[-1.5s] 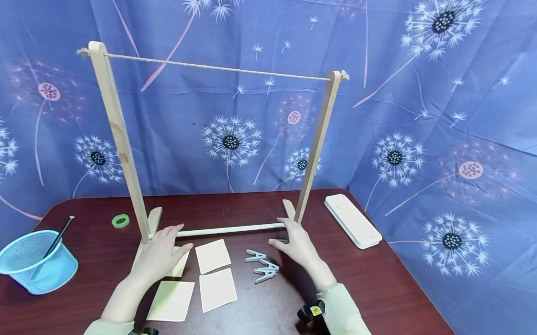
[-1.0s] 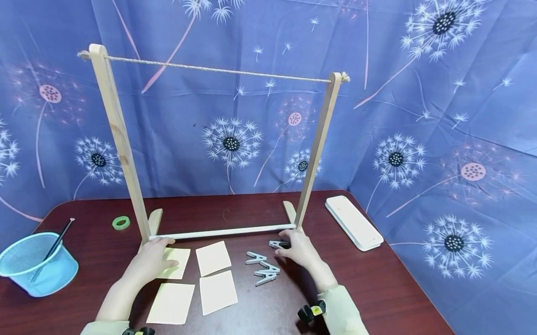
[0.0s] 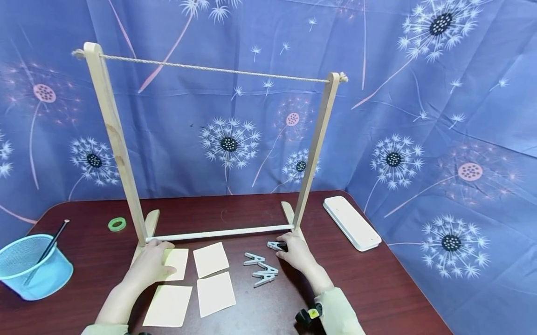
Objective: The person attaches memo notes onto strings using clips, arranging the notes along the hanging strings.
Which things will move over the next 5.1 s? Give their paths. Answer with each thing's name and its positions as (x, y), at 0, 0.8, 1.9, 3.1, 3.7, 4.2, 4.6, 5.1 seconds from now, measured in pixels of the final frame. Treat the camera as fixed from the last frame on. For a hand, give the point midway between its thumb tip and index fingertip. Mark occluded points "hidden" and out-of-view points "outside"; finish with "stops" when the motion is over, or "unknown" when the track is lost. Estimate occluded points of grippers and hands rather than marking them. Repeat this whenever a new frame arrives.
yellow memo note: (174, 264) (172, 261) (176, 256) (205, 220) (232, 190) (258, 161) (273, 139) (299, 119)
gray-blue clothespin: (276, 246) (274, 239) (276, 229) (287, 217) (305, 188) (323, 127) (332, 75) (329, 56)
left hand: (177, 258) (168, 249) (171, 249) (201, 215) (227, 177) (251, 149) (267, 128) (291, 105)
right hand: (279, 247) (278, 242) (281, 229) (293, 214) (310, 185) (329, 125) (338, 73) (335, 42)

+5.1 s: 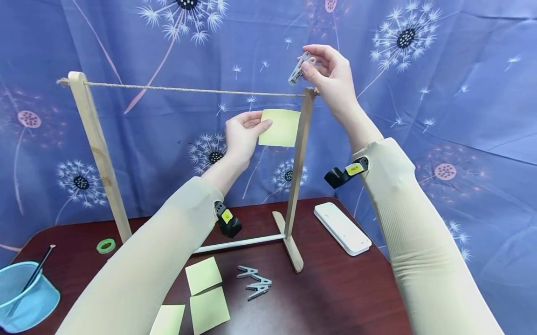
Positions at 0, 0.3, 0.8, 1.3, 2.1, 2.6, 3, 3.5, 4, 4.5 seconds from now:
yellow memo note: (279, 128) (282, 122) (283, 121) (281, 119) stops
gray-blue clothespin: (300, 69) (298, 70) (295, 76) (293, 81) (288, 91) stops
left hand: (272, 115) (274, 112) (275, 110) (274, 108) (274, 105) (275, 104) (273, 104) (261, 117) (248, 147) (231, 186)
right hand: (305, 57) (298, 60) (296, 67) (294, 71) (288, 80) (288, 78) (287, 73) (299, 66) (318, 97) (296, 160)

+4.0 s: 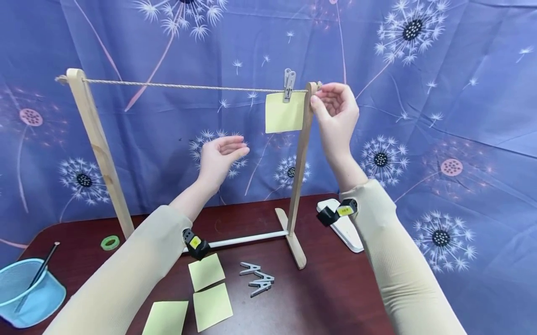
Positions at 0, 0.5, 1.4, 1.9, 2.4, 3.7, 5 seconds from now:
gray-blue clothespin: (250, 268) (250, 268) (250, 268) (250, 268) (247, 269) (246, 264) (247, 254)
left hand: (248, 143) (232, 183) (213, 246) (211, 260) (210, 265) stops
right hand: (319, 92) (297, 157) (253, 227) (246, 251) (244, 267) (242, 264) (247, 254)

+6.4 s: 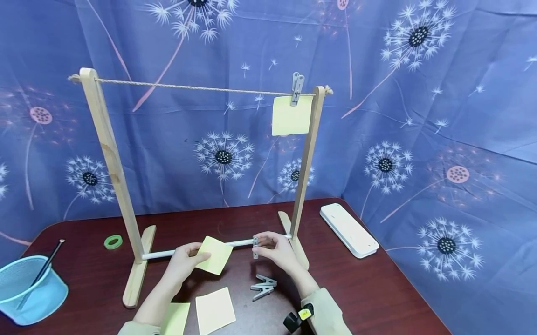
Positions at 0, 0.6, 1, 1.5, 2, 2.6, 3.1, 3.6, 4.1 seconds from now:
yellow memo note: (214, 255) (213, 230) (211, 211) (223, 176) (234, 153) (241, 128) (247, 116) stops
gray-blue clothespin: (256, 248) (264, 230) (271, 208) (273, 162) (274, 118) (269, 72) (264, 65) (256, 72) (257, 78)
left hand: (213, 252) (210, 228) (210, 209) (220, 175) (230, 152) (237, 124) (242, 113) (244, 111) (246, 112)
right hand: (256, 243) (266, 227) (274, 203) (277, 160) (281, 115) (273, 66) (266, 56) (258, 58) (257, 65)

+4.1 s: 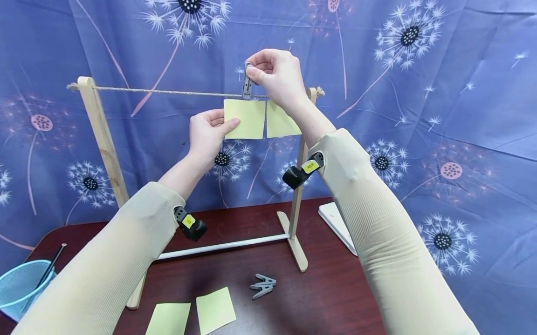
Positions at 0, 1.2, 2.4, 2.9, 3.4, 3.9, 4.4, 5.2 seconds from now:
gray-blue clothespin: (248, 81) (246, 91) stops
left hand: (240, 115) (241, 114) (241, 115) (240, 121) (234, 131) (221, 154) (222, 190) (201, 230)
right hand: (249, 69) (248, 78) (245, 79) (245, 77) (254, 71) (262, 111) (266, 160) (264, 213)

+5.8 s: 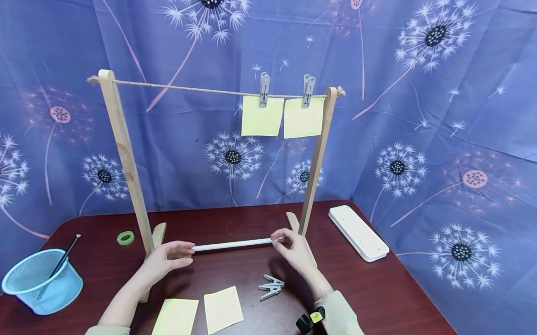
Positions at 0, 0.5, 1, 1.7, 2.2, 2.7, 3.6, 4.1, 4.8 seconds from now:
yellow memo note: (176, 316) (176, 316) (176, 316) (175, 319) (179, 307) (180, 306) (180, 304) stops
gray-blue clothespin: (274, 281) (274, 281) (274, 281) (273, 279) (272, 278) (272, 276) (271, 275) (269, 270) (268, 261)
left hand: (196, 253) (192, 271) (190, 293) (186, 305) (187, 297) (188, 296) (184, 299) (185, 299) (187, 292)
right hand: (275, 240) (267, 251) (271, 262) (269, 275) (269, 274) (268, 270) (270, 277) (270, 272) (270, 262)

